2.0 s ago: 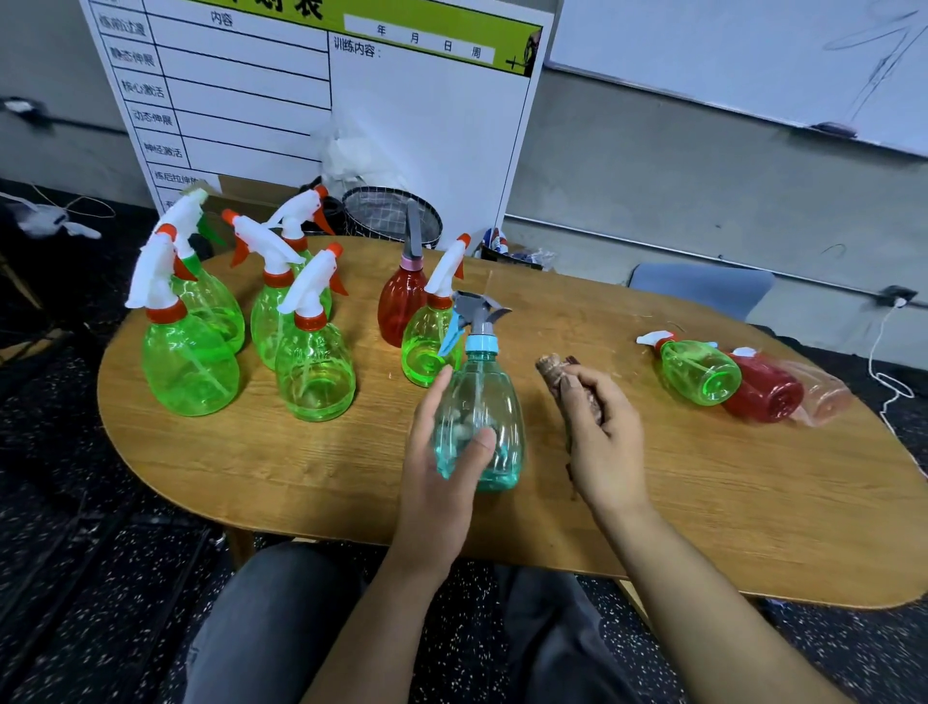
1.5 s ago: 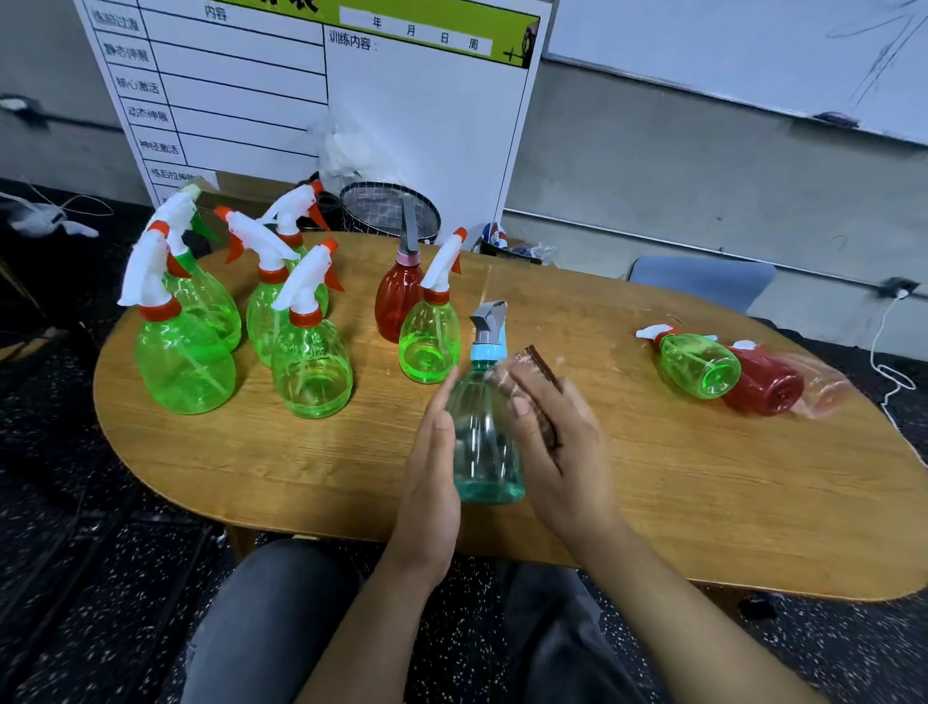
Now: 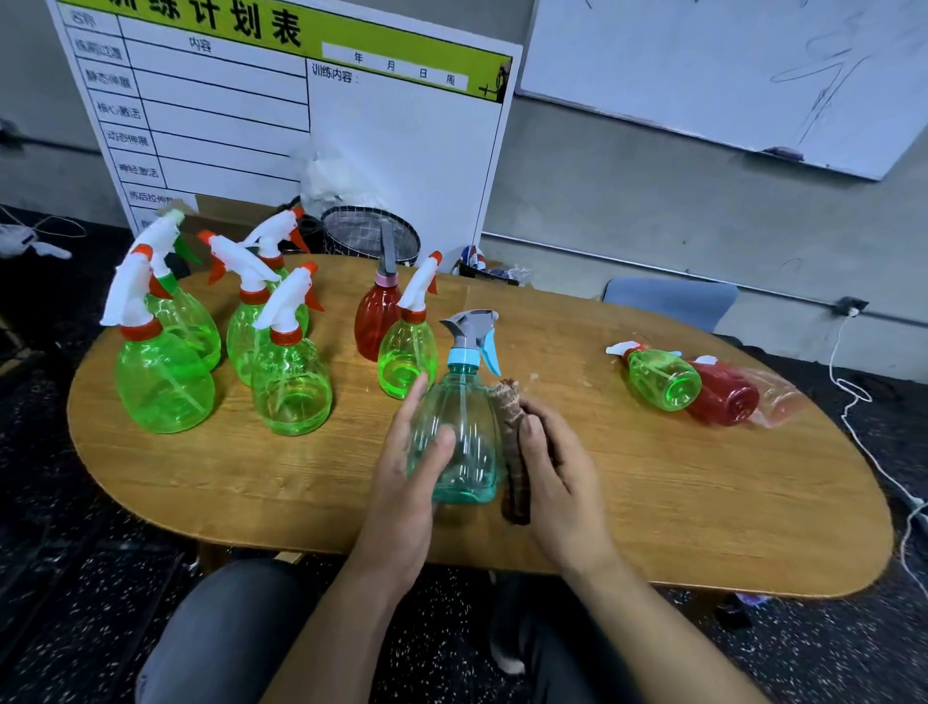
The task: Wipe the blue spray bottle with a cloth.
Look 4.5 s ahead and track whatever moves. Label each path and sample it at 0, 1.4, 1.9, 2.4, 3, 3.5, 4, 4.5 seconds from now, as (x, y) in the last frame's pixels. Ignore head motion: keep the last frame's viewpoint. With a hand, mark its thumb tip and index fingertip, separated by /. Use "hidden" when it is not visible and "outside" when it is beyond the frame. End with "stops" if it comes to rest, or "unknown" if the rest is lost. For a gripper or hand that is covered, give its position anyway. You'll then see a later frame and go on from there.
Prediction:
blue spray bottle: (460, 427) (536, 380) (481, 398) (458, 406) (490, 421) (475, 412) (463, 409) (476, 417)
brown patterned cloth: (512, 443) (586, 421) (514, 394) (479, 450) (497, 474) (487, 450) (473, 438) (508, 407)
left hand: (473, 430)/(434, 370) (519, 367)/(510, 335) (466, 391)/(456, 356) (439, 401)/(439, 367) (468, 411)/(474, 384) (452, 422)/(464, 390) (449, 412)/(452, 387) (499, 427)/(456, 384)
right hand: (525, 417)/(507, 392) (585, 414)/(586, 393) (529, 381)/(509, 364) (473, 477)/(478, 429) (494, 504)/(486, 463) (480, 462)/(472, 428) (465, 456)/(461, 423) (502, 411)/(496, 382)

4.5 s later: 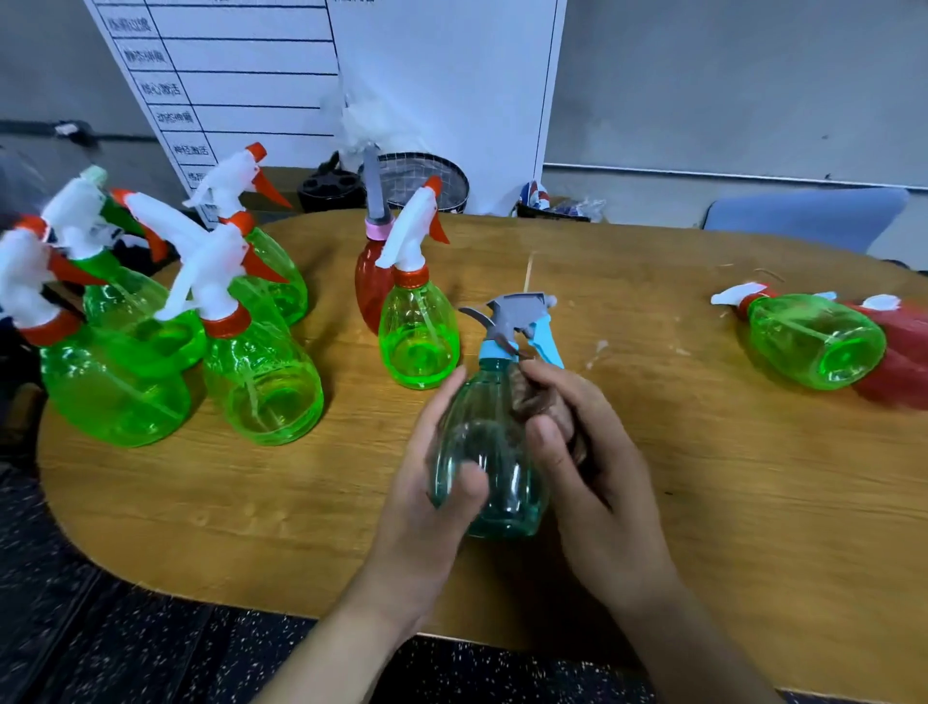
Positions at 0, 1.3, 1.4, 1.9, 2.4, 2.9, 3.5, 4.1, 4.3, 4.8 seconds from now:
blue spray bottle: (490, 433) (489, 415) (483, 410) (472, 407) (482, 429) (489, 429) (500, 433) (505, 440) (476, 421) (496, 434)
brown patterned cloth: (544, 412) (467, 478) (452, 502) (450, 503) (540, 418) (566, 436) (548, 438) (567, 437) (525, 470) (554, 417)
left hand: (516, 461)/(469, 374) (454, 419)/(476, 380) (440, 412)/(467, 374) (426, 419)/(456, 372) (519, 461)/(466, 379) (478, 441)/(462, 373) (466, 425)/(469, 370) (496, 443)/(481, 382) (460, 417)/(447, 364) (475, 444)/(471, 380)
right hand: (533, 421)/(525, 372) (473, 524)/(459, 474) (457, 553)/(439, 504) (445, 544)/(432, 501) (530, 428)/(529, 367) (586, 401)/(570, 426) (552, 430)/(524, 393) (599, 411)/(551, 388) (508, 494)/(521, 424) (562, 424)/(543, 381)

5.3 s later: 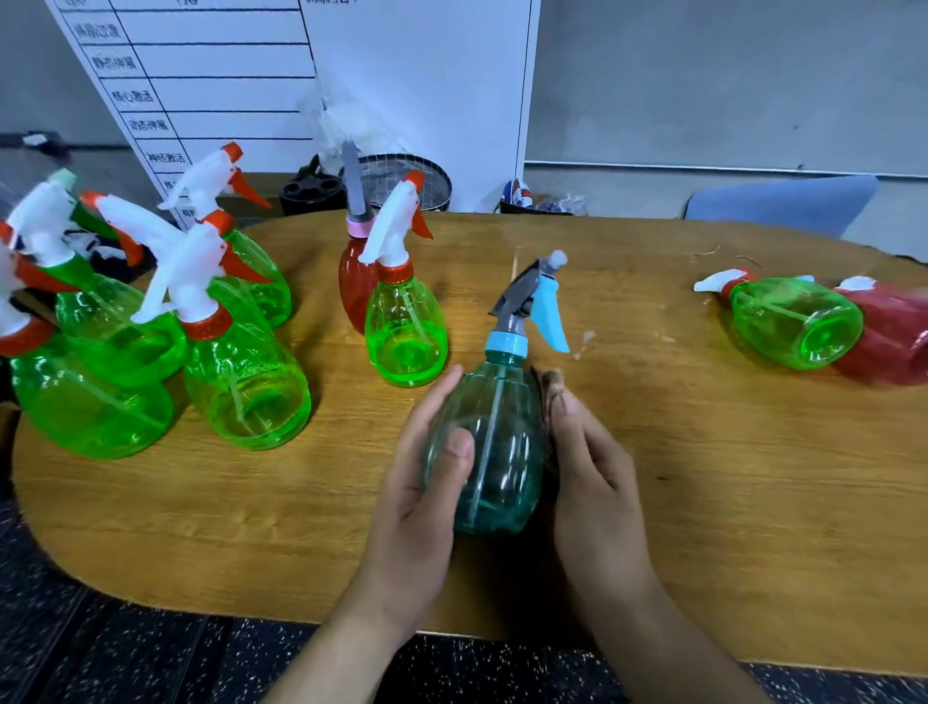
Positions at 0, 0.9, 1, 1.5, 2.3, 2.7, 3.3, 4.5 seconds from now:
blue spray bottle: (492, 430) (487, 415) (489, 415) (500, 424) (482, 418) (474, 402) (476, 410) (477, 415)
brown patterned cloth: (550, 399) (568, 434) (566, 432) (553, 389) (543, 415) (504, 442) (556, 435) (559, 428)
left hand: (476, 435)/(472, 371) (491, 440)/(463, 365) (519, 443)/(468, 369) (493, 442)/(480, 376) (465, 426)/(458, 366) (471, 415)/(462, 364) (512, 476)/(457, 371) (519, 450)/(455, 365)
right hand: (559, 401)/(516, 376) (560, 440)/(550, 415) (558, 447)/(547, 415) (560, 397)/(541, 361) (548, 426)/(521, 388) (502, 451)/(507, 377) (550, 458)/(550, 401) (531, 434)/(565, 369)

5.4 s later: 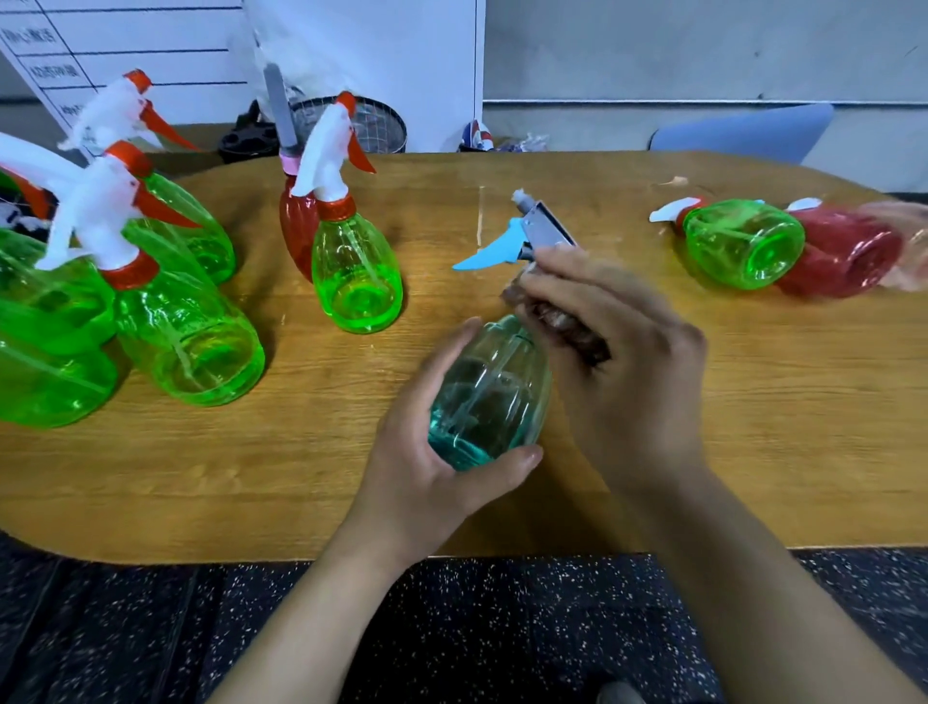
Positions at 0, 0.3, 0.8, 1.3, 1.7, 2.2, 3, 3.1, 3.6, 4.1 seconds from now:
blue spray bottle: (497, 376) (506, 379) (514, 390) (520, 379) (507, 377) (526, 388) (525, 389) (511, 381) (525, 392) (508, 380)
brown patterned cloth: (558, 321) (595, 310) (549, 314) (626, 281) (580, 323) (633, 263) (641, 267) (627, 282) (660, 242) (683, 249)
left hand: (533, 450)/(477, 326) (538, 454)/(493, 332) (543, 463)/(505, 342) (542, 463)/(499, 337) (534, 455)/(488, 332) (544, 473)/(511, 344) (543, 478)/(513, 347) (535, 469)/(498, 339) (542, 476)/(510, 348) (530, 458)/(487, 334)
right hand: (546, 309)/(540, 274) (565, 296)/(569, 262) (541, 306)/(532, 264) (603, 275)/(611, 238) (556, 317)/(557, 279) (626, 246)/(631, 208) (623, 250)/(621, 217) (605, 278)/(606, 236) (633, 240)/(650, 189) (652, 243)/(677, 199)

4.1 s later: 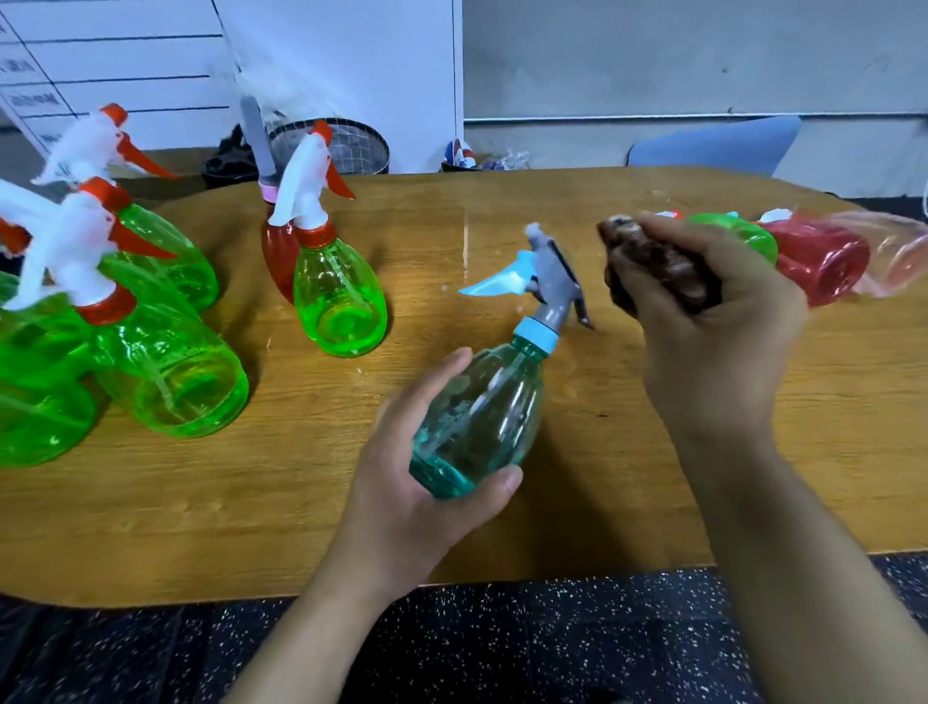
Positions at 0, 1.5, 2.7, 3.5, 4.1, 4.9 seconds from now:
blue spray bottle: (492, 402) (446, 353) (443, 371) (460, 394) (471, 387) (467, 383)
brown patterned cloth: (657, 267) (518, 351) (517, 361) (511, 349) (548, 318) (562, 312)
left hand: (516, 480)/(469, 356) (382, 371)/(409, 331) (482, 425)/(405, 348) (490, 456)/(439, 348) (506, 454)/(450, 337) (501, 448)/(442, 335)
right hand: (627, 262)/(648, 219) (516, 346)/(487, 330) (505, 357)/(490, 346) (507, 354)/(492, 297) (528, 314)/(533, 269) (538, 311)/(549, 272)

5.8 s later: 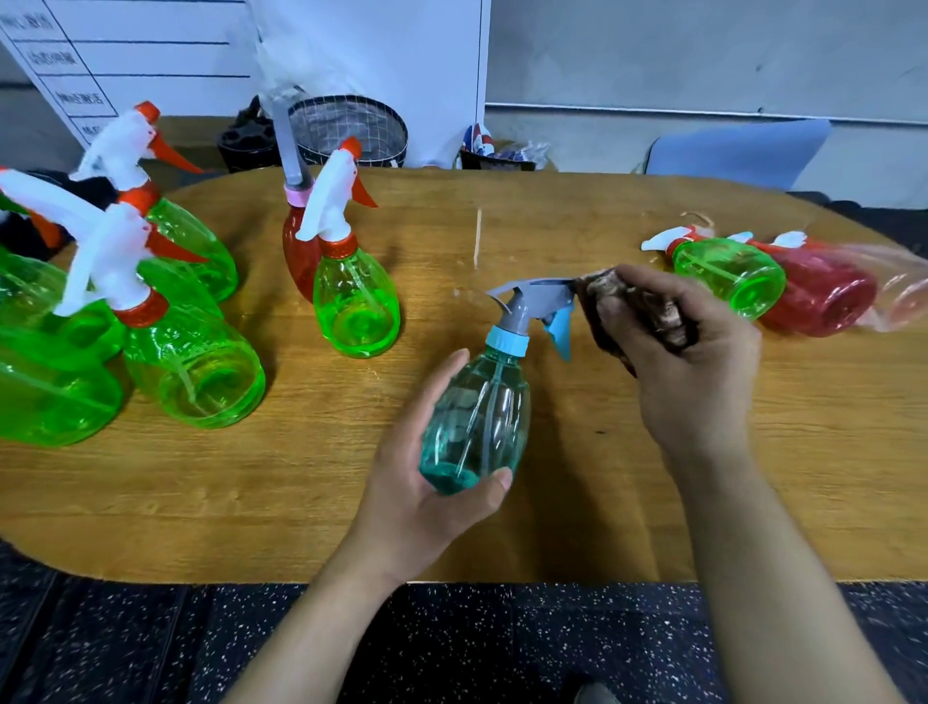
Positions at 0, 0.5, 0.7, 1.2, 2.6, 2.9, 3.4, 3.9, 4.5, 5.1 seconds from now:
blue spray bottle: (481, 406) (484, 412) (479, 406) (441, 361) (450, 358) (452, 354) (453, 355) (463, 363) (438, 365) (325, 360)
brown patterned cloth: (632, 314) (633, 316) (618, 320) (530, 359) (524, 399) (486, 403) (504, 396) (556, 374) (522, 384) (395, 376)
left hand: (504, 473)/(461, 358) (511, 479)/(468, 362) (508, 477)/(462, 357) (485, 427)/(412, 321) (490, 409)/(421, 301) (471, 404)/(426, 304) (487, 409)/(427, 301) (494, 418)/(437, 313) (474, 423)/(414, 326) (342, 402)/(279, 325)
right hand: (607, 307)/(622, 274) (610, 305)/(625, 275) (595, 311)/(604, 282) (511, 361)/(512, 329) (502, 397)/(512, 355) (482, 392)/(468, 357) (493, 404)/(486, 356) (535, 343)/(533, 330) (508, 360)/(494, 347) (380, 363)/(369, 355)

